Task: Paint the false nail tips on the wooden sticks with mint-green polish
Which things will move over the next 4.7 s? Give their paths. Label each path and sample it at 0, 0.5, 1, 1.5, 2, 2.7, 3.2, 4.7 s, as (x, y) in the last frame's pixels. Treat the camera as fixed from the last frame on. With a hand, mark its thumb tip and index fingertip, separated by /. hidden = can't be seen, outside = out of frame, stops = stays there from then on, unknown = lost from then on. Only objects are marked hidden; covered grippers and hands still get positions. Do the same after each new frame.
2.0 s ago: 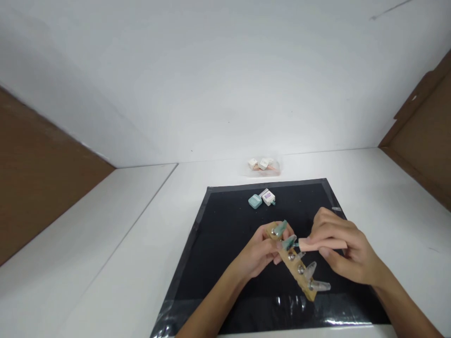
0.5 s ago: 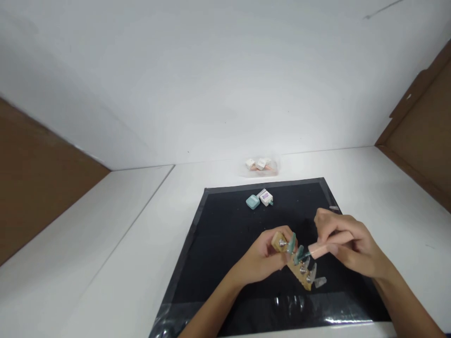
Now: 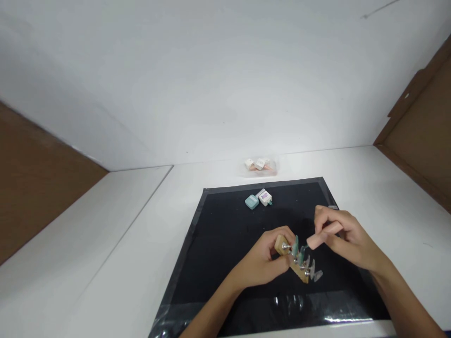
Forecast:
wooden holder with false nail tips: (293, 259) (293, 257) (291, 252) stops
pink-handled nail polish brush: (323, 236) (325, 236) (319, 237) (321, 228) (321, 226) (318, 232) (320, 226) (321, 224)
left hand: (302, 262)/(292, 258) (291, 262)/(294, 258) (287, 256)/(292, 253) (288, 255)/(292, 253) (286, 256)/(292, 254) (285, 257)/(291, 254) (284, 254)/(289, 251) (298, 253)/(290, 250)
right hand: (316, 233)/(323, 243) (315, 231)/(324, 241) (315, 231)/(320, 240) (315, 225)/(321, 234) (316, 224)/(320, 231) (313, 226)/(319, 234) (314, 223)/(319, 231) (316, 218)/(318, 227)

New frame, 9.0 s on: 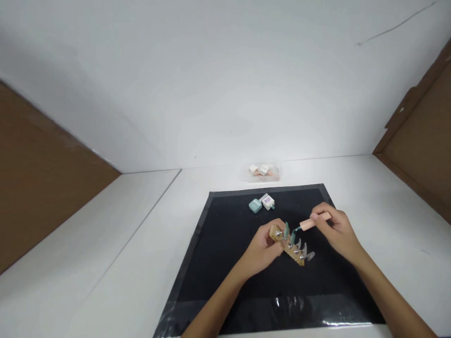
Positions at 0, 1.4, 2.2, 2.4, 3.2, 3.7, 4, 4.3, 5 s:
pink-handled nail polish brush: (314, 222) (311, 231) (314, 224) (315, 218) (314, 228) (316, 222) (313, 221) (316, 216) (316, 218)
left hand: (295, 241)/(284, 241) (290, 244)/(289, 243) (291, 246)/(288, 243) (291, 248)/(288, 244) (294, 241)/(288, 239) (293, 237)/(288, 235) (293, 235)/(290, 233) (288, 236)/(287, 234) (288, 234)/(287, 230)

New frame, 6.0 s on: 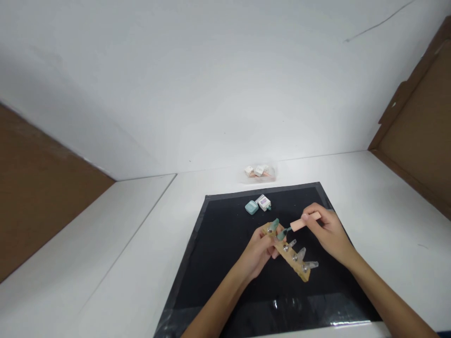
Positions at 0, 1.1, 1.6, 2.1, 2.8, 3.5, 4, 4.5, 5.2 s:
wooden holder with false nail tips: (287, 253) (287, 248) (286, 254) (283, 259) (284, 256) (289, 262) (288, 259) (292, 259) (303, 270)
pink-handled nail polish brush: (304, 222) (305, 224) (308, 218) (307, 220) (308, 223) (307, 224) (309, 221) (314, 210) (278, 211)
left hand: (282, 241)/(281, 237) (288, 246)/(285, 246) (284, 242)/(280, 240) (276, 238)/(275, 237) (276, 238)/(277, 234) (283, 243)/(283, 236) (282, 243)/(282, 238) (279, 246)/(290, 240) (288, 263)/(300, 258)
right hand: (301, 214)/(304, 223) (298, 215)/(304, 227) (305, 209)/(306, 219) (304, 210)/(305, 220) (305, 216)/(304, 222) (302, 216)/(305, 225) (304, 213)/(308, 223) (312, 200)/(312, 210) (279, 212)/(274, 210)

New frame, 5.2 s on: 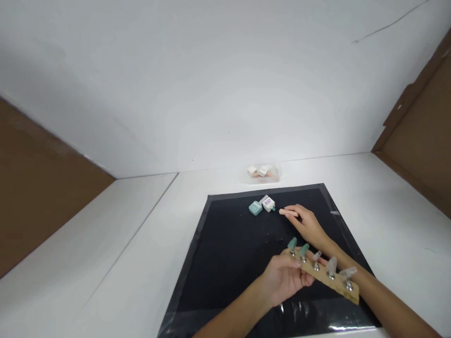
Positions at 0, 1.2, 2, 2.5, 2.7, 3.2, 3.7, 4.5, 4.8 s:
wooden holder with false nail tips: (319, 273) (309, 264) (303, 260) (306, 265) stops
pink-handled nail polish brush: (287, 212) (290, 210) (301, 214) (289, 213) (289, 214) (287, 213) stops
left hand: (303, 265)/(314, 260) (309, 264)/(306, 252) (308, 257)/(302, 255) (311, 264)/(306, 260) stops
right hand: (287, 213)/(283, 211) (291, 209)/(286, 208) (300, 213)/(295, 212) (290, 214)/(284, 210) (291, 214)/(285, 210) (288, 214)/(282, 211) (289, 213)/(283, 211) (291, 218)/(284, 217) (289, 216)/(283, 215)

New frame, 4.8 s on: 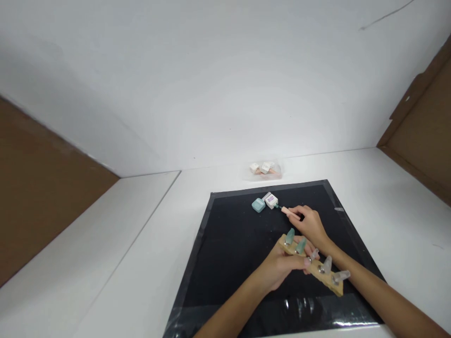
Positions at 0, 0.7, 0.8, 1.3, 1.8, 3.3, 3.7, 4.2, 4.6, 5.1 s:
wooden holder with false nail tips: (311, 266) (310, 265) (310, 265) (309, 265) (301, 254) (295, 246) (291, 245) (294, 248) (296, 249) (298, 250)
pink-handled nail polish brush: (289, 213) (291, 209) (291, 209) (291, 211) (310, 208) (322, 222) (322, 226) (326, 223) (318, 226) (321, 224)
left hand: (317, 264)/(311, 260) (316, 265)/(311, 260) (316, 265)/(311, 260) (315, 264)/(310, 259) (307, 252)/(302, 248) (301, 246)/(295, 244) (297, 244)/(292, 242) (300, 248)/(295, 245) (302, 248)/(297, 247) (304, 250)/(299, 248)
right hand: (292, 214)/(286, 213) (292, 210)/(286, 209) (292, 210)/(286, 208) (291, 211)/(286, 211) (310, 206)/(304, 207) (318, 220)/(323, 224) (316, 224)/(324, 229) (323, 222)/(326, 223) (315, 226)/(319, 230) (318, 217)/(318, 223)

